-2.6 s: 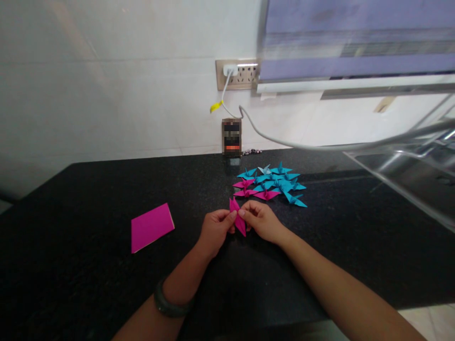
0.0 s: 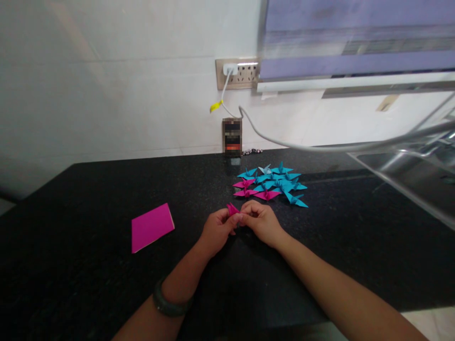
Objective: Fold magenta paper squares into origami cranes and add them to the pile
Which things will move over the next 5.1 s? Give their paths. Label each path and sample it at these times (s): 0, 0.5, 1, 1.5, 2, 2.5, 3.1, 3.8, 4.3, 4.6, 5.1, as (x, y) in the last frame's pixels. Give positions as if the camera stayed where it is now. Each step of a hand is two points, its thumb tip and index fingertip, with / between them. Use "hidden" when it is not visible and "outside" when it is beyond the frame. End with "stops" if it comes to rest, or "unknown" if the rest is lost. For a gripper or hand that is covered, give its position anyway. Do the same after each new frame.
left hand: (242, 215)/(241, 220) (235, 210)/(237, 221) (237, 211)/(236, 224) (235, 211)/(236, 217) (232, 208)/(234, 216) (234, 210)/(235, 213) (238, 215)/(237, 214) (234, 216)/(238, 216) stops
right hand: (239, 216)/(243, 221) (238, 212)/(241, 209) (236, 214)/(238, 218) (239, 215)/(239, 219) (236, 217)/(235, 215) (237, 218)/(238, 217) (241, 213)/(240, 215) (245, 214)/(242, 214) (245, 214)/(241, 206) (245, 213)/(241, 212) (243, 214)/(234, 214)

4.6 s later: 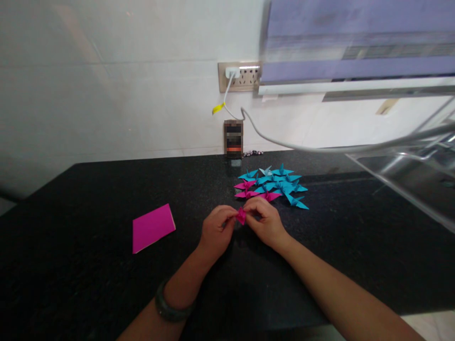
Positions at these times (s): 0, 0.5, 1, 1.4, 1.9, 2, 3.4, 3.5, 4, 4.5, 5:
partly folded magenta paper crane: (241, 216) (239, 216) (241, 214) (240, 215) (239, 212) (237, 211) (234, 210) (234, 210) (237, 214) stops
left hand: (233, 217)/(240, 216) (234, 216)/(239, 217) (234, 216)/(239, 217) (237, 218)/(238, 206) (238, 215)/(240, 216) stops
right hand: (246, 214)/(243, 213) (244, 215)/(235, 215) (244, 216)/(238, 214) (242, 216)/(237, 217) (239, 219)/(237, 220) (236, 220)/(236, 220) (243, 223)/(235, 226) (242, 223)/(235, 225) (239, 216)/(243, 212) (238, 218)/(239, 210) (237, 219)/(241, 219)

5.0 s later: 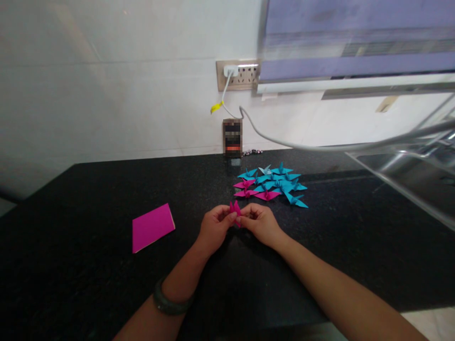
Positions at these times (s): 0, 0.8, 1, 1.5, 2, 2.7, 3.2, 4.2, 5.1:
right hand: (236, 218)/(240, 218) (241, 218)/(239, 218) (241, 215)/(239, 215) (241, 215)/(240, 218) (245, 215)/(240, 220) (239, 212)/(237, 214) (241, 216)/(241, 222) (242, 210)/(244, 217) (243, 214)/(243, 215)

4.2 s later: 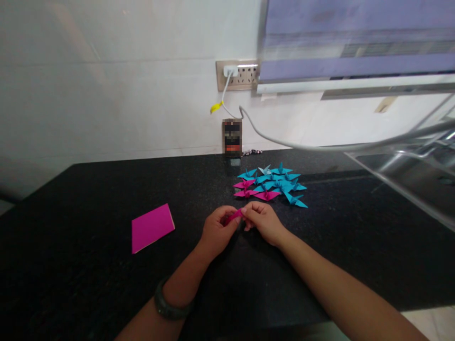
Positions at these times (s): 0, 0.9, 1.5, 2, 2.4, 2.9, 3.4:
left hand: (240, 218)/(240, 216) (238, 217)/(240, 220) (239, 215)/(237, 222) (239, 215)/(236, 221) (237, 214)/(234, 221) (241, 218)/(234, 201) (242, 219)/(231, 220)
right hand: (241, 210)/(244, 217) (243, 214)/(242, 215) (240, 217)/(240, 216) (241, 219)/(238, 223) (241, 222)/(238, 224) (236, 216)/(233, 218) (238, 218)/(232, 216)

